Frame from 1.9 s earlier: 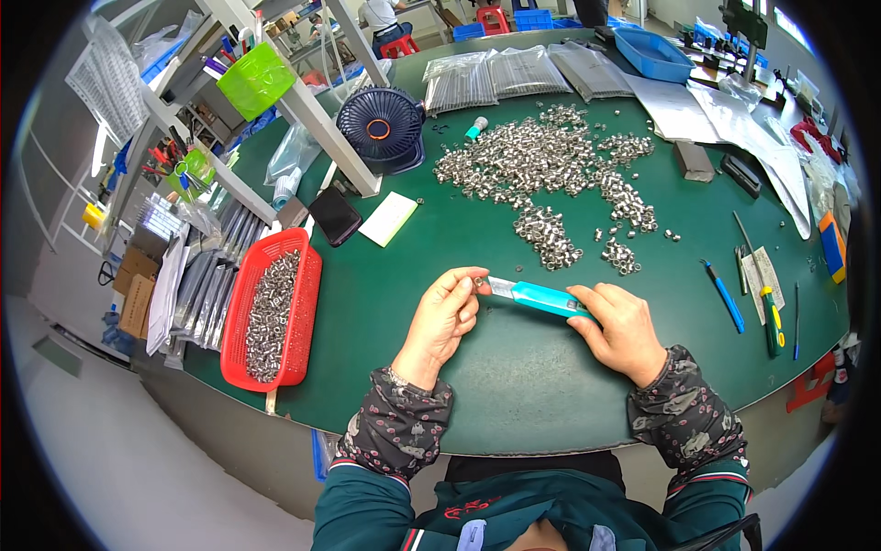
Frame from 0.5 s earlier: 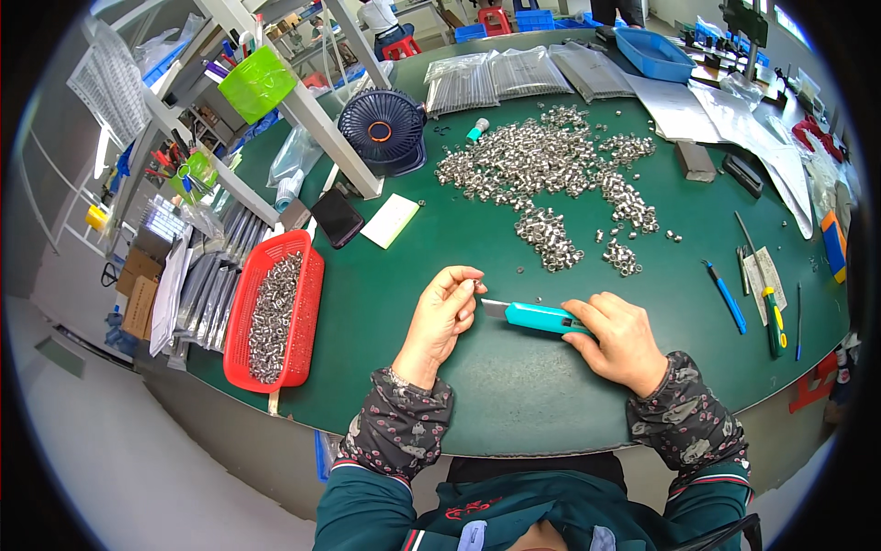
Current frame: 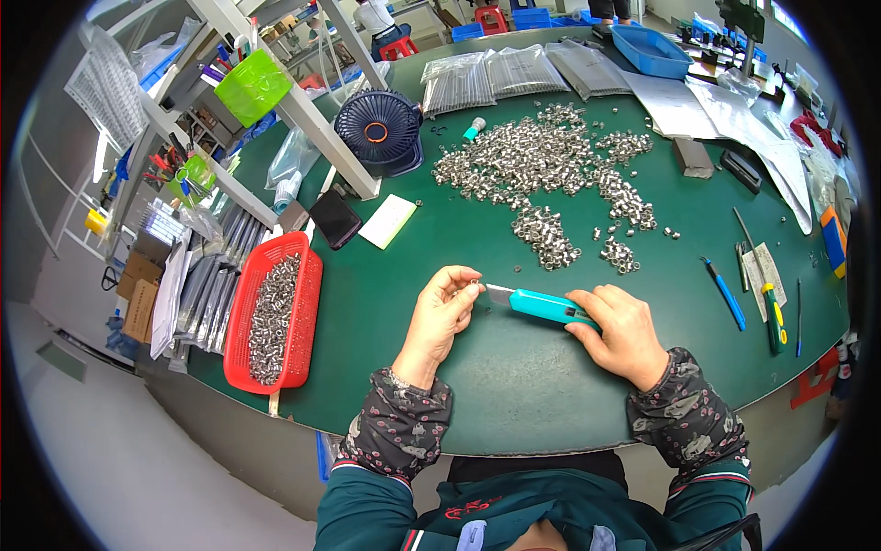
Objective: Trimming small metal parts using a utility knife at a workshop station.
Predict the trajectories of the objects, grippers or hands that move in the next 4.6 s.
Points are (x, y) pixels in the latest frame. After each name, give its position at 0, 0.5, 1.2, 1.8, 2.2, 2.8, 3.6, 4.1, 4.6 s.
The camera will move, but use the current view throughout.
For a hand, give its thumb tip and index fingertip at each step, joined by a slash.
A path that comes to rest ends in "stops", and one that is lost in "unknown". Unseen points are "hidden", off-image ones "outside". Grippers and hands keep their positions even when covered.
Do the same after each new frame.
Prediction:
teal utility knife: (545, 306) (543, 307) (540, 309) (554, 284) (541, 311) (542, 312) (537, 312) (542, 332) (531, 336)
small silver metal part: (478, 284) (478, 284) (478, 289) (473, 285) (471, 280) (467, 282) (468, 286) (448, 291) hidden
left hand: (474, 285)/(476, 275) (474, 285)/(478, 276) (474, 285)/(481, 277) (464, 280)/(475, 282) (460, 277)/(471, 274) (455, 273)/(471, 276) (458, 276)/(476, 280) (445, 264)/(458, 270) (495, 232)/(494, 215)

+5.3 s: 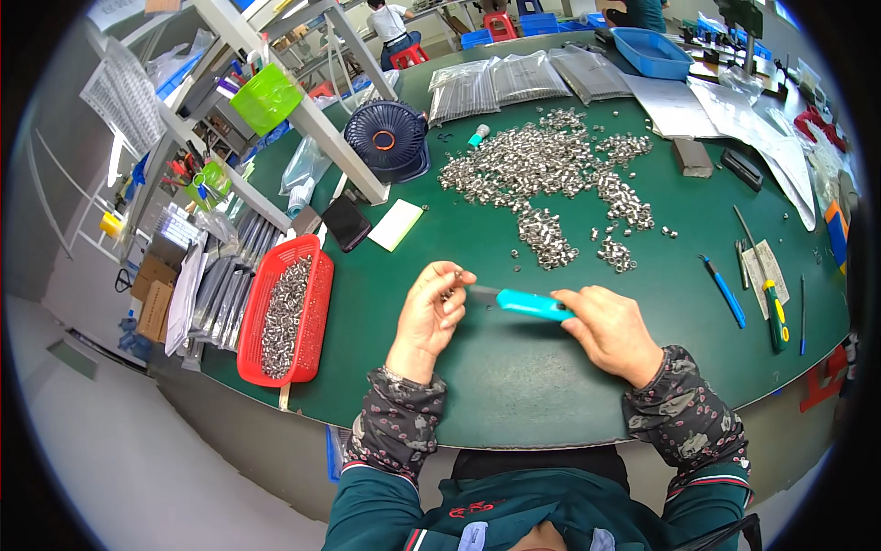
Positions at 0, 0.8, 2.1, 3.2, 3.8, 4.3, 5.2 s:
teal utility knife: (531, 304) (536, 308) (534, 312) (541, 308) (539, 311) (549, 284) (534, 314)
small silver metal part: (458, 277) (479, 291) (478, 302) (473, 289) (479, 297) (468, 283) (476, 291)
left hand: (449, 272)/(453, 269) (474, 285)/(482, 284) (474, 284)/(478, 304) (466, 284)/(473, 289) (474, 296)/(479, 292) (459, 280)/(469, 278) (472, 288)/(479, 284)
right hand: (561, 332)/(556, 306) (564, 328)/(560, 302) (567, 333)/(559, 299) (570, 327)/(568, 299) (566, 332)/(564, 303) (584, 313)/(576, 276) (566, 337)/(560, 306)

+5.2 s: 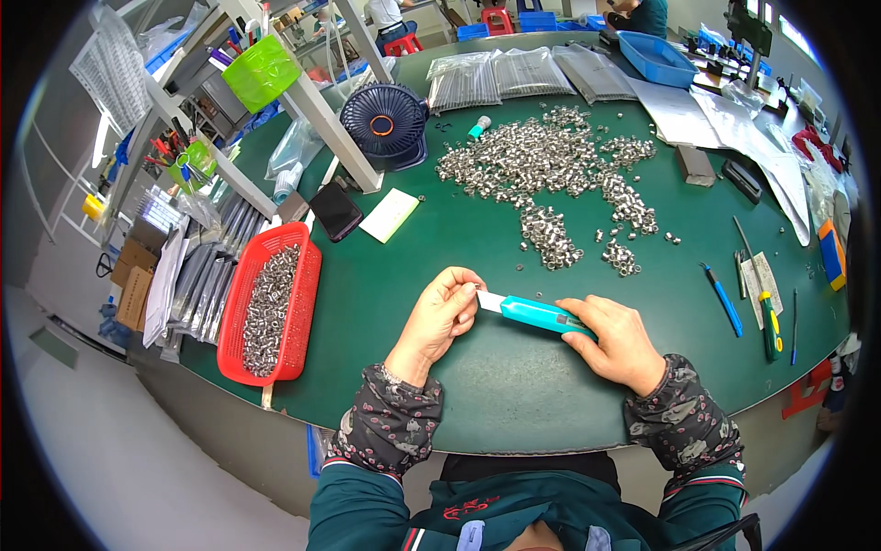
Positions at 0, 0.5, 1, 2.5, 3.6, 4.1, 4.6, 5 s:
teal utility knife: (537, 314) (542, 302) (542, 306) (546, 302) (585, 255) (572, 262) (548, 294) (541, 303)
small silver metal part: hidden hidden hidden hidden hidden (497, 248) (473, 274) (478, 277)
left hand: (472, 284)/(479, 280) (468, 281)/(475, 289) (460, 275)/(474, 275) (455, 273)/(473, 284) (508, 260)/(501, 250) (491, 244)/(494, 248) (466, 275)/(471, 265) (473, 277)/(475, 267)
right hand: (568, 339)/(564, 306) (576, 331)/(571, 297) (572, 330)/(570, 298) (575, 326)/(575, 297) (601, 289)/(609, 257) (592, 293)/(599, 262) (573, 320)/(574, 288) (569, 327)/(565, 301)

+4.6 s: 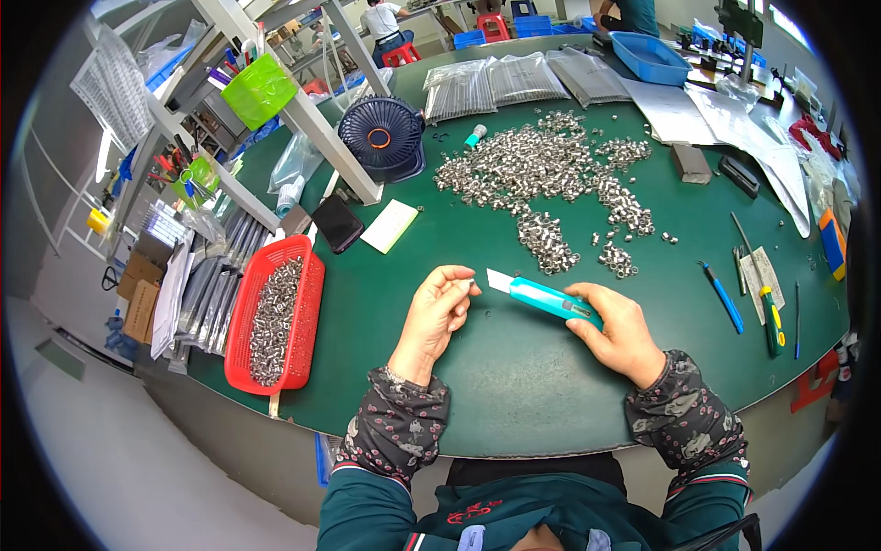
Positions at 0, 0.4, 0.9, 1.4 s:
left hand: (464, 282)/(470, 273) (471, 285)/(474, 274) (474, 285)/(481, 282) (472, 283)/(481, 293)

